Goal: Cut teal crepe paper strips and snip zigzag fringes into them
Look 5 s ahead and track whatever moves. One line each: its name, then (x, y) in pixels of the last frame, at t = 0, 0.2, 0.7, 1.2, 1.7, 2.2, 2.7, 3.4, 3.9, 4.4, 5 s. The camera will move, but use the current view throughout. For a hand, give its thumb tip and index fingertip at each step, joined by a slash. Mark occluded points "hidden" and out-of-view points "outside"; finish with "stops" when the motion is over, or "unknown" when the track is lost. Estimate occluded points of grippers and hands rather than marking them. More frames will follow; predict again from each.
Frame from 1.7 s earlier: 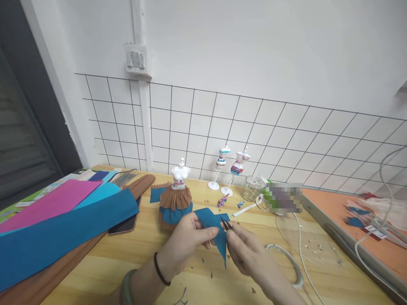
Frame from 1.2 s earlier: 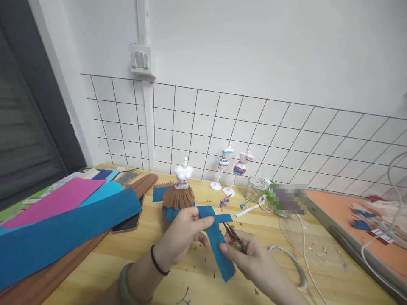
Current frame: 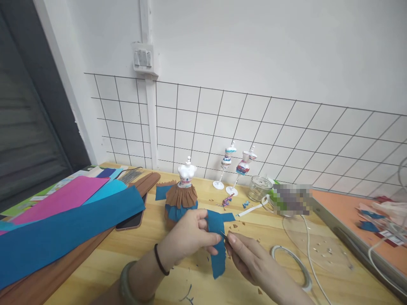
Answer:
teal strip with zigzag edge: (218, 232) (218, 232) (218, 233) (217, 236) (218, 236) (220, 235) (223, 231) (222, 232) (226, 231) (228, 231) (231, 231)
small black thread snips: (228, 241) (228, 241) (227, 241) (227, 240) (227, 239) (229, 235) (230, 234) (230, 236) (232, 232) (233, 227) (235, 226)
left hand: (228, 240)/(223, 227) (228, 240)/(224, 228) (229, 240)/(225, 229) (225, 219)/(222, 227) (223, 218)/(224, 231) (226, 219)/(223, 234) (229, 231)/(226, 222) (228, 229)/(226, 220) (229, 228)/(223, 214) (231, 227)/(222, 213) (229, 226)/(224, 217)
right hand: (228, 232)/(233, 257) (227, 233)/(235, 260) (228, 233)/(233, 258) (228, 234)/(235, 259) (230, 234)/(235, 259) (231, 230)/(237, 256) (231, 228)/(237, 253) (231, 230)/(235, 257) (234, 226)/(239, 250) (234, 223)/(241, 248) (235, 222)/(240, 246)

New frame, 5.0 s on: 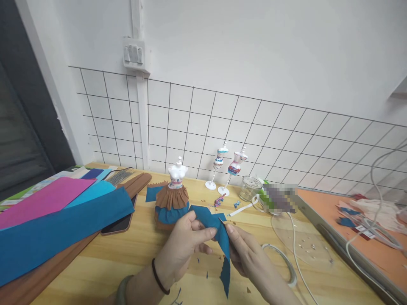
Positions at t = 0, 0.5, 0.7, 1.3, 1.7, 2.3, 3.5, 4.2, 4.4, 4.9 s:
teal strip with zigzag edge: (221, 233) (215, 231) (212, 233) (208, 229) (209, 231) (209, 233) (211, 236) (215, 234) (217, 236) (221, 237)
small black thread snips: (225, 227) (232, 229) (234, 235) (223, 240) (219, 241) (218, 241) (218, 240) (224, 233) (224, 232) (225, 228)
left hand: (219, 228)/(214, 219) (217, 223)/(214, 214) (214, 218)/(215, 219) (220, 233)/(215, 221) (219, 238)/(214, 225) (218, 240)/(213, 226) (218, 232)/(215, 226) (222, 231)/(217, 225) (222, 230)/(217, 225) (221, 230)/(220, 228)
right hand: (224, 223)/(230, 248) (227, 229)/(223, 238) (215, 239)/(224, 249) (226, 229)/(218, 250) (219, 232)/(222, 257) (220, 232)/(224, 259) (220, 232)/(226, 259) (225, 227)/(231, 252) (227, 225)/(231, 250) (228, 225)/(232, 249)

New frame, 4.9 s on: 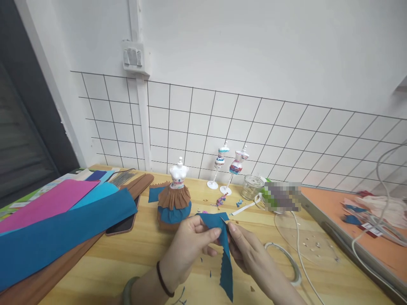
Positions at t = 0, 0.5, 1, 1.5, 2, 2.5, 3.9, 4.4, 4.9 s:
teal strip with zigzag edge: (223, 236) (226, 236) (221, 232) (213, 236) (211, 231) (211, 230) (211, 231) (212, 228) (211, 239)
small black thread snips: (227, 227) (227, 226) (236, 225) (232, 235) (225, 240) (221, 238) (219, 238) stops
left hand: (222, 229)/(222, 227) (225, 230)/(223, 230) (221, 228)/(219, 223) (216, 221)/(219, 226) (221, 235)/(218, 226) (222, 235)/(217, 225) (222, 234)/(218, 225) (221, 233)/(218, 225) (216, 229)/(216, 224)
right hand: (229, 223)/(234, 247) (229, 223)/(231, 246) (236, 216)/(228, 232) (219, 236)/(221, 247) (225, 230)/(222, 255) (222, 230)/(227, 256) (221, 231)/(225, 255) (223, 231)/(224, 254) (222, 232)/(228, 255)

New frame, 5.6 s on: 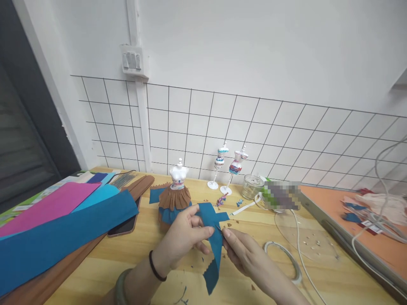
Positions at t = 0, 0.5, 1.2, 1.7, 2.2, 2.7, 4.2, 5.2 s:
teal strip with zigzag edge: (215, 232) (219, 231) (222, 233) (224, 234) (224, 234) (215, 231) (213, 238) (229, 228)
small black thread snips: (222, 231) (225, 227) (227, 225) (228, 225) (228, 224) (237, 231) (233, 227) (250, 217)
left hand: (221, 229)/(215, 217) (223, 226)/(212, 213) (221, 226)/(212, 221) (222, 227)/(214, 223) (221, 226)/(214, 218) (218, 222)/(217, 215) (227, 255)/(216, 207) outside/(240, 260)
right hand: (223, 228)/(231, 253) (227, 223)/(234, 247) (230, 222)/(236, 246) (229, 221)/(238, 246) (229, 219)/(237, 245) (222, 232)/(224, 237) (219, 228)/(222, 236) (236, 212)/(243, 225)

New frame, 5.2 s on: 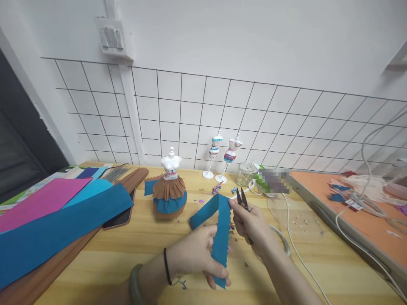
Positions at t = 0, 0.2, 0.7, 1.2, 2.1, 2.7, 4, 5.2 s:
teal strip with zigzag edge: (223, 213) (223, 211) (213, 225) (210, 224) (209, 218) (210, 219) (209, 219) (216, 220)
small black thread snips: (243, 202) (241, 202) (229, 211) (226, 217) (224, 222) (221, 219) (218, 222) (223, 216)
left hand: (235, 283)/(234, 242) (232, 270)/(232, 249) (218, 226)/(221, 226) (212, 217)/(218, 215) (217, 219)/(215, 209) (218, 221)/(217, 211) (215, 219)/(214, 208) (218, 218)/(209, 199)
right hand: (230, 199)/(237, 210) (228, 200)/(237, 214) (217, 211)/(219, 220) (225, 203)/(220, 222) (221, 211)/(233, 236) (220, 212)/(228, 235) (219, 215)/(224, 240) (223, 210)/(234, 236)

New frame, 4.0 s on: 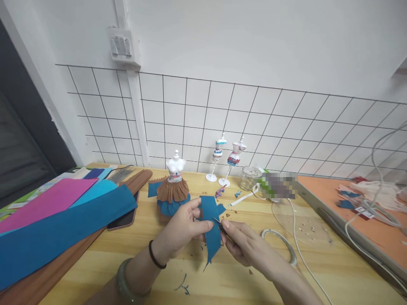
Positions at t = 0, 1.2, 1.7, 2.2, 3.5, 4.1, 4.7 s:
teal strip with zigzag edge: (213, 222) (220, 224) (223, 224) (223, 224) (210, 223) stops
small black thread snips: (222, 225) (226, 220) (227, 216) (227, 216) (229, 218) (224, 229) (222, 227)
left hand: (218, 222)/(218, 211) (221, 221)/(213, 202) (223, 221)/(216, 212) (222, 221)/(219, 211) (212, 207)/(213, 209) (220, 224)/(217, 214) (221, 224)/(218, 217)
right hand: (223, 219)/(227, 245) (227, 213)/(238, 241) (228, 212)/(239, 238) (228, 212)/(237, 237) (222, 219)/(220, 230) (224, 219)/(228, 243) (223, 220)/(230, 243)

